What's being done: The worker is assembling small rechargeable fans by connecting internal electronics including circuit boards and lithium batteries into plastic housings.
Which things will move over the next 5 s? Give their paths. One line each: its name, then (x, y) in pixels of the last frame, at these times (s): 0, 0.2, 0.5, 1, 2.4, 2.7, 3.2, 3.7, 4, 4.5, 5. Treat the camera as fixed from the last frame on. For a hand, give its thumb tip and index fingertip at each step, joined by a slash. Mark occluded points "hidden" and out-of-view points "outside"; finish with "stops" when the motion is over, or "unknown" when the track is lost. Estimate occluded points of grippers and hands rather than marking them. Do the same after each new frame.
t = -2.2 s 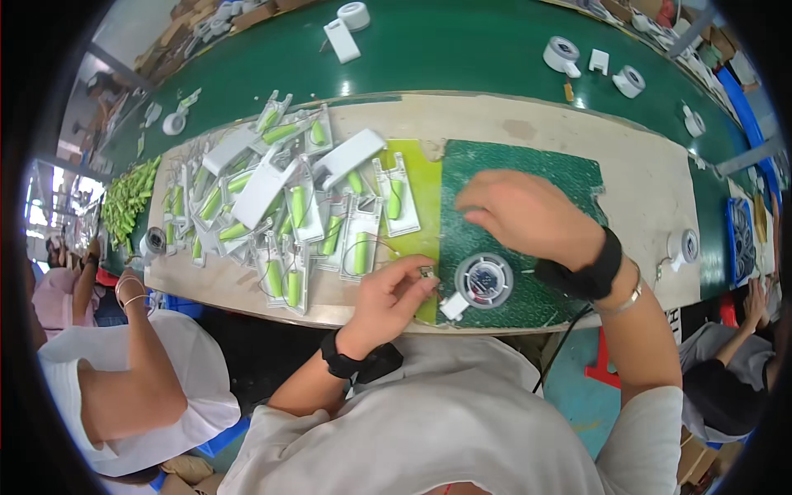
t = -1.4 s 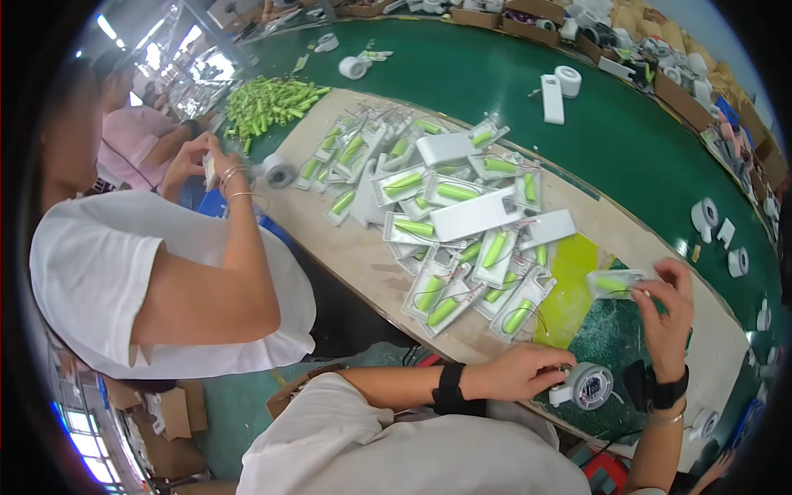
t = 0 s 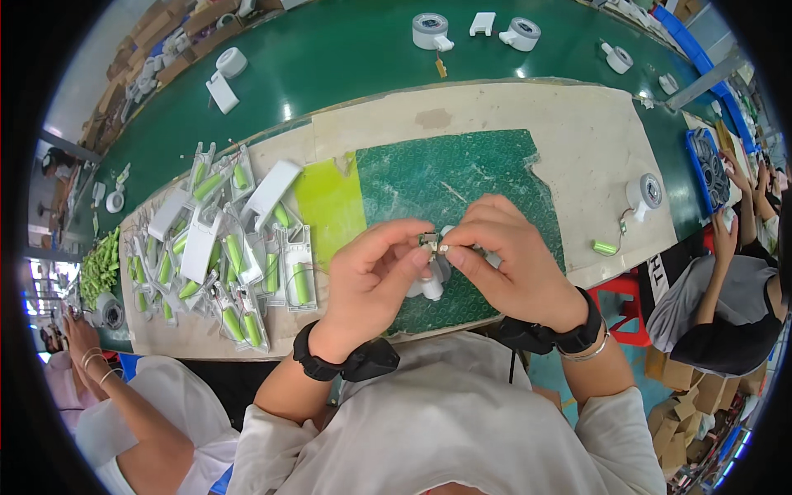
white and grey fan head with circuit board: (428, 280) (429, 282) (431, 286) (437, 291) (416, 288) (408, 270) (431, 283) (500, 396) (537, 342) (456, 133) (261, 72)
white handle shell with green battery: hidden hidden (455, 236) (461, 242) (417, 237) (387, 199) (341, 217) (260, 262) (170, 120) (221, 64) (226, 60)
left hand: (423, 254)/(425, 226) (423, 258)/(425, 230) (424, 262)/(425, 228) (429, 275)/(434, 251) (408, 279)/(412, 238) (305, 262)/(327, 206) (301, 308)/(322, 228) (301, 434)/(324, 251) (331, 360)/(376, 140) (275, 78)/(328, 42) (162, 90)/(156, 83)
right hand: (456, 255)/(451, 249) (458, 254)/(451, 248) (458, 264)/(457, 256) (462, 274)/(459, 268) (505, 277)/(511, 254) (425, 289)/(397, 249) (441, 356)/(470, 226) (652, 286)/(457, 333) (648, 197)/(469, 304) (495, 95)/(424, 161) (263, 50)/(264, 79)

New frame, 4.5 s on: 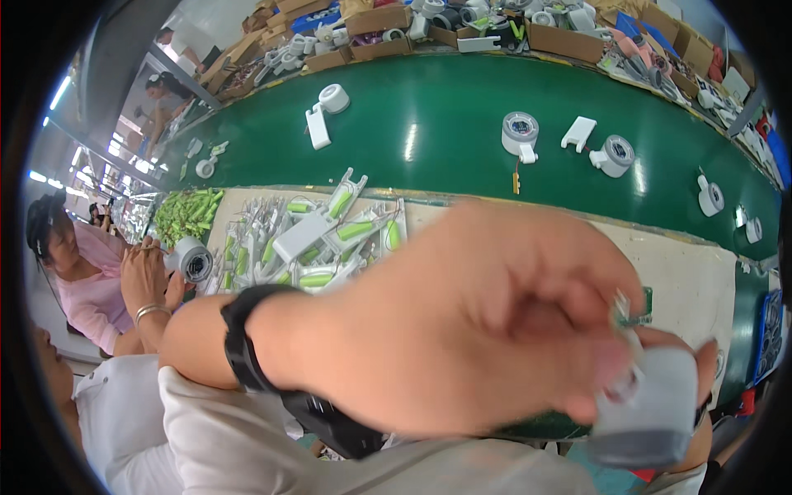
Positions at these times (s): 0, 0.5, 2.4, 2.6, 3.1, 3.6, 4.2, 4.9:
white and grey fan head with circuit board: (643, 406) (446, 125) (613, 415) (609, 442) (568, 473) (613, 365) (622, 129) (548, 116)
white handle shell with green battery: (488, 171) (412, 99) (541, 474) (569, 460) (539, 437) (509, 413) (602, 204) hidden
left hand: (594, 357)/(623, 298) (325, 85)/(319, 73) (617, 428)/(628, 344) (604, 439)/(626, 375) (553, 491)/(595, 431) (608, 329)/(610, 330) (610, 102)/(611, 114) (688, 256)/(674, 230)
right hand: (671, 347)/(598, 350) (455, 103)/(446, 133) (714, 377)/(690, 337) (688, 417)/(621, 387) (627, 459)/(575, 452) (584, 410)/(634, 331) (678, 372)/(687, 352) (637, 376)/(642, 359)

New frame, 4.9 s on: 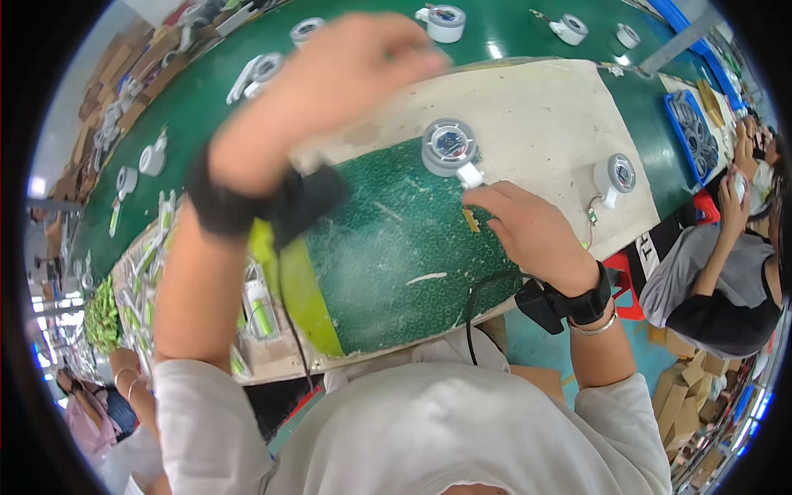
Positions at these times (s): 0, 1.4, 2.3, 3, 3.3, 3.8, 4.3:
white and grey fan head with circuit board: (449, 147) (395, 293) (372, 284) (370, 285) (366, 289) (362, 274) (374, 308)
white handle shell with green battery: hidden (260, 189) (364, 245) (373, 238) (384, 250) (381, 263) (377, 256)
left hand: (435, 66)/(417, 56) (344, 344)/(338, 331) (304, 285)/(303, 259) (339, 287)/(340, 275) (343, 294)/(337, 279) (346, 289)/(342, 279) (346, 292)/(353, 265)
right hand: (493, 227)/(485, 206) (281, 202)/(290, 193) (368, 237)/(367, 228) (366, 280)/(363, 279) (368, 290)/(360, 285) (372, 292)/(361, 289) (368, 277)/(361, 256)

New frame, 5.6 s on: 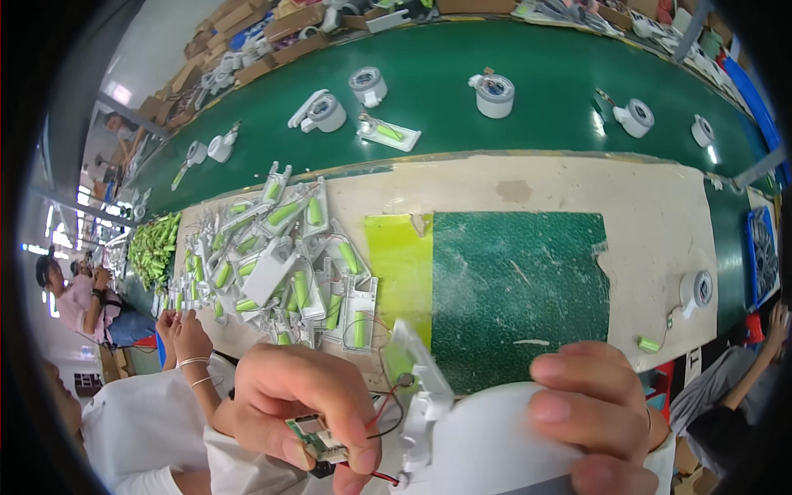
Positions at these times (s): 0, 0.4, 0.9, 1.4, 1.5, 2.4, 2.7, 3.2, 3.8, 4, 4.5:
white and grey fan head with circuit board: (507, 445) (582, 350) (633, 160) (563, 80) (558, 83) (508, 90) stops
white and grey fan head with circuit board: (494, 95) (494, 95) (494, 95) (494, 95) (494, 95) (490, 339) (460, 349) (427, 355) (436, 363) (449, 364) (449, 362)
white handle shell with green battery: (415, 371) (493, 313) (573, 188) (519, 95) (526, 97) (481, 100) stops
white handle shell with green battery: hidden hidden hidden hidden hidden hidden hidden hidden (494, 302) (494, 321) (489, 281)
left hand: (300, 464)/(350, 438) (395, 392)/(469, 338) (536, 142)/(554, 135) (481, 52)/(465, 43) (483, 76)/(469, 60) (502, 362)/(497, 298) (453, 305)/(453, 284) (410, 323)/(423, 304) (420, 306)/(437, 303) (452, 298)/(462, 292) (452, 303)/(460, 293)
right hand: (515, 467)/(569, 486) (667, 401)/(626, 313) (621, 222)/(684, 112) (547, 76)/(570, 69) (540, 83)/(568, 76) (498, 277)/(490, 279) (457, 314)/(454, 302) (330, 256)/(326, 247) (494, 274)/(491, 272) (492, 299)/(489, 297) (481, 312)/(484, 310)

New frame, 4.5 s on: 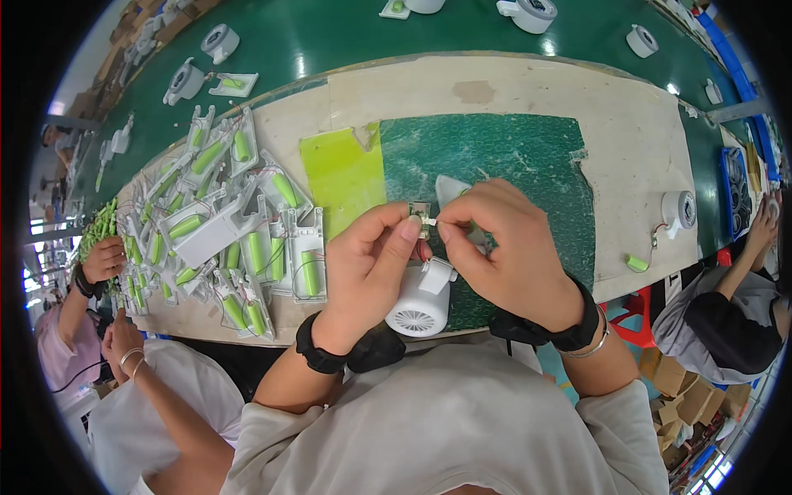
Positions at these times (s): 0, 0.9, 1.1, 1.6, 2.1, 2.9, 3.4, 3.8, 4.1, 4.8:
white and grey fan head with circuit board: (420, 301) (426, 306) (428, 305) (421, 301) (428, 306) (418, 312) (422, 320) (425, 326) (429, 321) (433, 317)
white handle shell with green battery: (453, 194) (450, 212) (453, 216) (450, 202) (450, 202) (449, 191) (440, 193) (477, 217) (466, 220) (462, 207)
left hand: (411, 226)/(419, 213) (433, 234)/(430, 223) (434, 243)/(431, 232) (406, 232)/(413, 224) (413, 269)/(423, 257) (377, 273)/(387, 260) (402, 252)/(411, 246) (447, 244)/(449, 245) (455, 237)/(457, 238) (458, 237)/(459, 236)
right hand: (450, 232)/(453, 229) (455, 238)/(449, 226) (464, 247)/(461, 233) (456, 299)/(473, 260) (453, 310)/(464, 273) (438, 248)/(439, 236) (442, 248)/(431, 244) (497, 220)/(497, 213) (488, 235)/(492, 229) (489, 233)/(491, 228)

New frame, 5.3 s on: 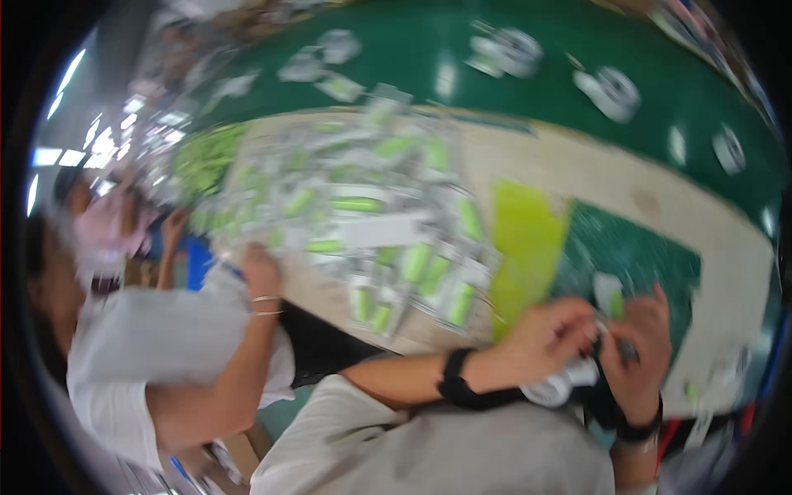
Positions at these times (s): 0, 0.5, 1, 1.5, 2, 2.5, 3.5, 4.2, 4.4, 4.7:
white and grey fan head with circuit board: (553, 382) (550, 376) (549, 383) (551, 382) (554, 378) (549, 372) (671, 419) (684, 477) (703, 460) (729, 412)
white handle shell with green battery: (609, 298) (611, 300) (604, 310) (597, 311) (603, 313) (602, 313) (657, 362) (669, 398) (684, 378) (696, 332)
left hand: (584, 329)/(588, 321) (569, 326)/(572, 321) (587, 337)/(585, 328) (587, 332)/(585, 323) (592, 335)/(594, 324) (588, 327)/(600, 306) (580, 428)/(618, 361) (586, 489)/(661, 428) (606, 479)/(670, 401) (655, 434)/(683, 331)
right hand: (608, 337)/(612, 329) (593, 334)/(600, 336) (612, 339)/(615, 332) (604, 335)/(607, 329) (609, 333)/(611, 329) (596, 389)/(612, 362) (635, 417)/(679, 437) (670, 418)/(746, 398) (685, 414)/(762, 362) (719, 390)/(772, 293)

